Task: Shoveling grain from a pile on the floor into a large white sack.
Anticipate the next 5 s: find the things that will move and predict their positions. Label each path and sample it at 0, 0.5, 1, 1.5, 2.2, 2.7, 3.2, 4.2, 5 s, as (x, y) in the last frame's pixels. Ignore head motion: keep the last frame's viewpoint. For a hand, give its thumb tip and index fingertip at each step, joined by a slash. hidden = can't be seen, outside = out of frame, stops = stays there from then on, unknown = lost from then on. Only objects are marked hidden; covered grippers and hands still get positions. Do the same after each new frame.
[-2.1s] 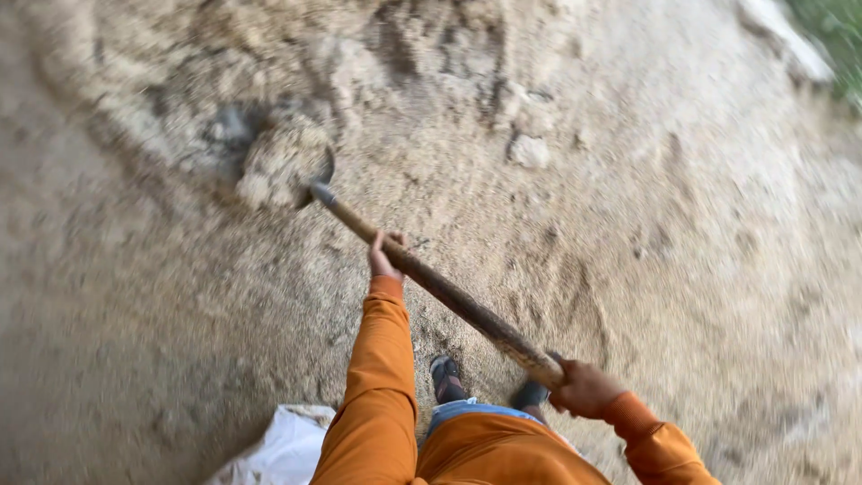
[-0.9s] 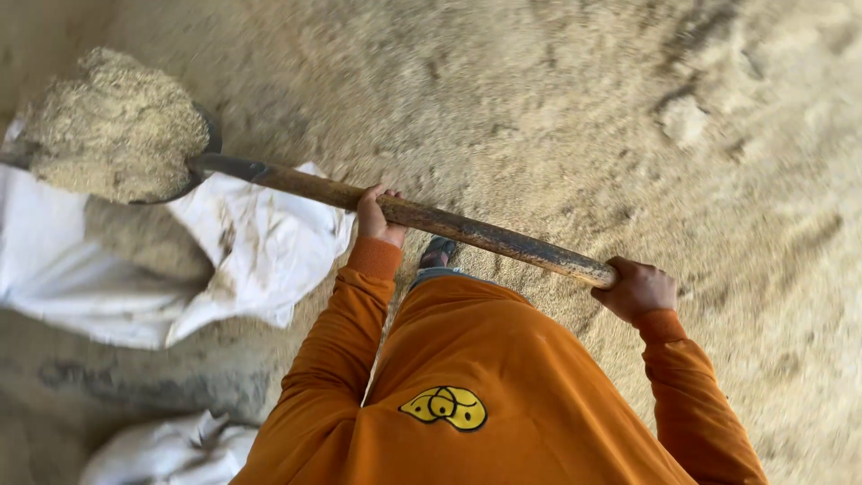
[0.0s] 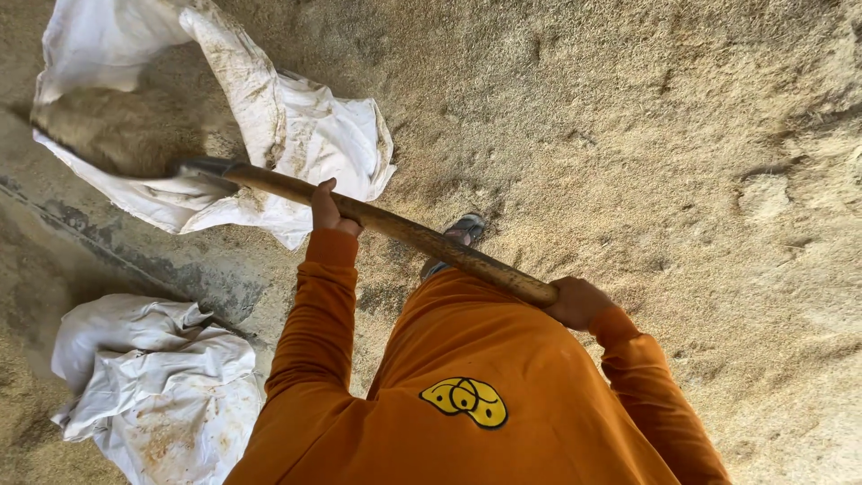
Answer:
wooden-handled metal shovel: (323, 199) (333, 104) (520, 46) (646, 37) outside outside (644, 100) (521, 109) (368, 184)
left hand: (334, 181)/(345, 197) (409, 145)/(405, 147) (542, 67)/(538, 71) (615, 189)/(611, 189) (570, 138)/(566, 138) (576, 132)/(559, 130) (653, 92)/(641, 109) (566, 135)/(562, 140) (423, 180)/(423, 185)
right hand: (537, 310)/(548, 302) (551, 332)/(553, 325) (569, 362)/(557, 347) (577, 223)/(569, 227) (535, 156)/(530, 164) (548, 144)/(551, 150) (610, 300)/(614, 295) (697, 323)/(707, 321) (612, 292)/(619, 281)

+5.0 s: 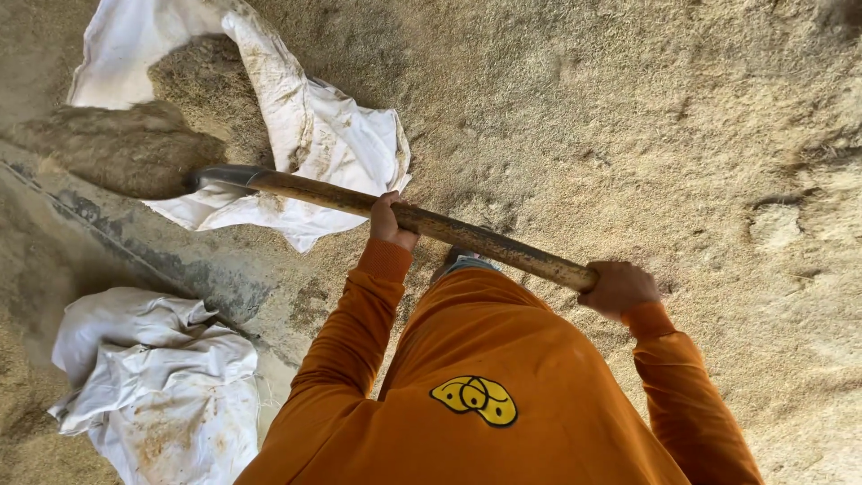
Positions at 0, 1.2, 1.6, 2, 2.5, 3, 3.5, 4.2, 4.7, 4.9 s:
wooden-handled metal shovel: (337, 198) (543, 204) (669, 157) (709, 107) (717, 102) (674, 91) (671, 103) (655, 95) (630, 178) (642, 166)
left hand: (393, 192)/(394, 197) (543, 192)/(539, 199) (667, 125)/(654, 134) (623, 216)/(625, 218) (651, 238)/(648, 231) (614, 242)/(615, 228) (622, 244)/(621, 227) (588, 203)/(572, 194) (660, 174)/(654, 179) (661, 175)/(649, 177)
right hand: (577, 296)/(585, 285) (558, 431)/(575, 419) (561, 310)/(567, 305) (579, 236)/(586, 233) (585, 262)/(594, 246) (569, 260)/(589, 231) (565, 285)/(589, 263) (555, 253)/(571, 253) (535, 345)/(548, 369) (566, 343)/(579, 365)

